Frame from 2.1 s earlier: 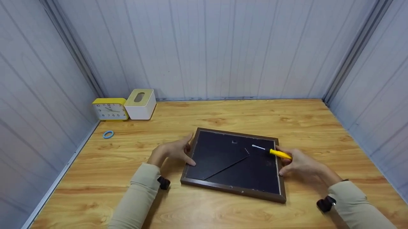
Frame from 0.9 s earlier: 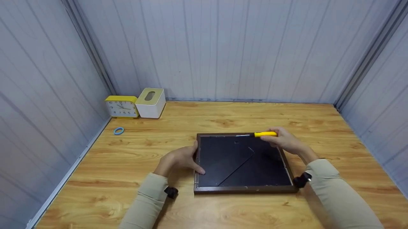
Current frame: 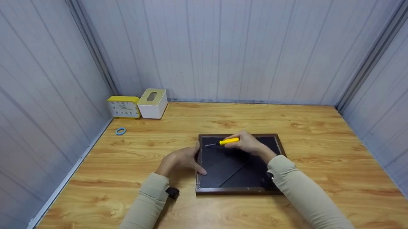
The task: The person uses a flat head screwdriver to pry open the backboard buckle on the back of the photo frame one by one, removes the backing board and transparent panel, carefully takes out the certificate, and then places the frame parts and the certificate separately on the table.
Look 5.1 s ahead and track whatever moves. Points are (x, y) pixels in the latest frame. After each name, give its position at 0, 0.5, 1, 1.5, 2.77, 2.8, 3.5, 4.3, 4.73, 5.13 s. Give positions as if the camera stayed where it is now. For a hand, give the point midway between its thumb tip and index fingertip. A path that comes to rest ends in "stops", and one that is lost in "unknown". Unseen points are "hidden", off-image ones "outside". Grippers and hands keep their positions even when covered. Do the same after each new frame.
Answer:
yellow-handled screwdriver: (224, 142) (223, 141) (222, 142) (220, 142) (208, 131) (209, 131) (243, 144) (284, 152) (287, 141) (282, 157)
left hand: (202, 154) (202, 154) (202, 155) (202, 154) (202, 154) (202, 154) (202, 154) (203, 149) (201, 157) (197, 141)
right hand: (222, 143) (221, 142) (221, 143) (218, 143) (207, 137) (208, 138) (244, 148) (282, 159) (282, 150) (281, 165)

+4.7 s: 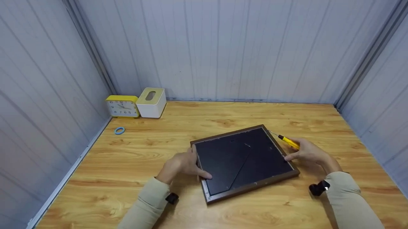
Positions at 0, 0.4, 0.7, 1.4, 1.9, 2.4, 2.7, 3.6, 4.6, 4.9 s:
yellow-handled screwdriver: (286, 140) (281, 156) (283, 149) (278, 155) (271, 141) (264, 130) (265, 130) (268, 126) (240, 169) (240, 168)
left hand: (200, 156) (196, 140) (194, 151) (197, 146) (205, 158) (207, 160) (209, 161) unknown
right hand: (281, 149) (280, 164) (280, 155) (277, 159) (270, 147) (262, 135) (263, 134) (267, 128) (242, 167) (240, 167)

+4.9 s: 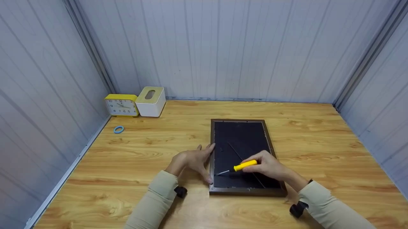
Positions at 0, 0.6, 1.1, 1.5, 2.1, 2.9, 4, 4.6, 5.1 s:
yellow-handled screwdriver: (239, 167) (238, 168) (234, 167) (225, 161) (215, 158) (229, 163) (237, 122) (234, 126) (233, 127)
right hand: (239, 166) (239, 167) (233, 167) (222, 163) (211, 162) (227, 164) (236, 121) (234, 125) (234, 127)

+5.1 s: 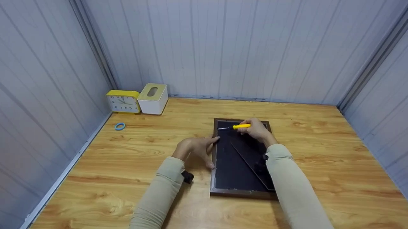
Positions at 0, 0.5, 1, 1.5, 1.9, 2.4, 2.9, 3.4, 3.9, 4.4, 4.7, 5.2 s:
yellow-handled screwdriver: (237, 127) (236, 126) (235, 126) (234, 123) (229, 116) (220, 112) (220, 112) (228, 116) (252, 133) (272, 135) (301, 145) (318, 157)
right hand: (237, 127) (236, 127) (236, 127) (232, 123) (225, 118) (216, 116) (215, 117) (226, 118) (253, 135) (274, 140) (304, 148) (320, 159)

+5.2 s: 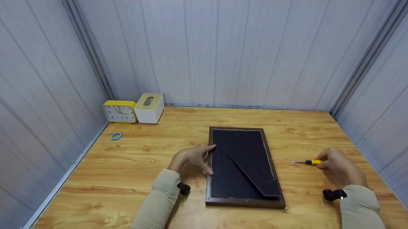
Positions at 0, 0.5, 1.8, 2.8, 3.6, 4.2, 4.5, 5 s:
black backing board with stand: (242, 163) (242, 164) (240, 163) (241, 162) (241, 161) (235, 150) (233, 147) (233, 145)
left hand: (214, 157) (213, 157) (212, 157) (210, 155) (212, 147) (206, 142) (204, 140) (205, 138)
right hand: (314, 165) (313, 163) (251, 163) (248, 165) (247, 164) (258, 156) (260, 158) (261, 158)

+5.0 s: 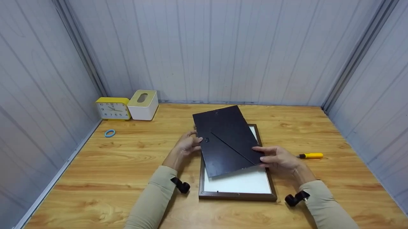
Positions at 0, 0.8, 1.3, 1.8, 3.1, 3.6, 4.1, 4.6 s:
black backing board with stand: (227, 140) (255, 119) (296, 125) stops
left hand: (199, 134) (209, 145) (208, 154) stops
right hand: (255, 153) (288, 134) (320, 138) (313, 134) (314, 140) (313, 140) (313, 133) (258, 152)

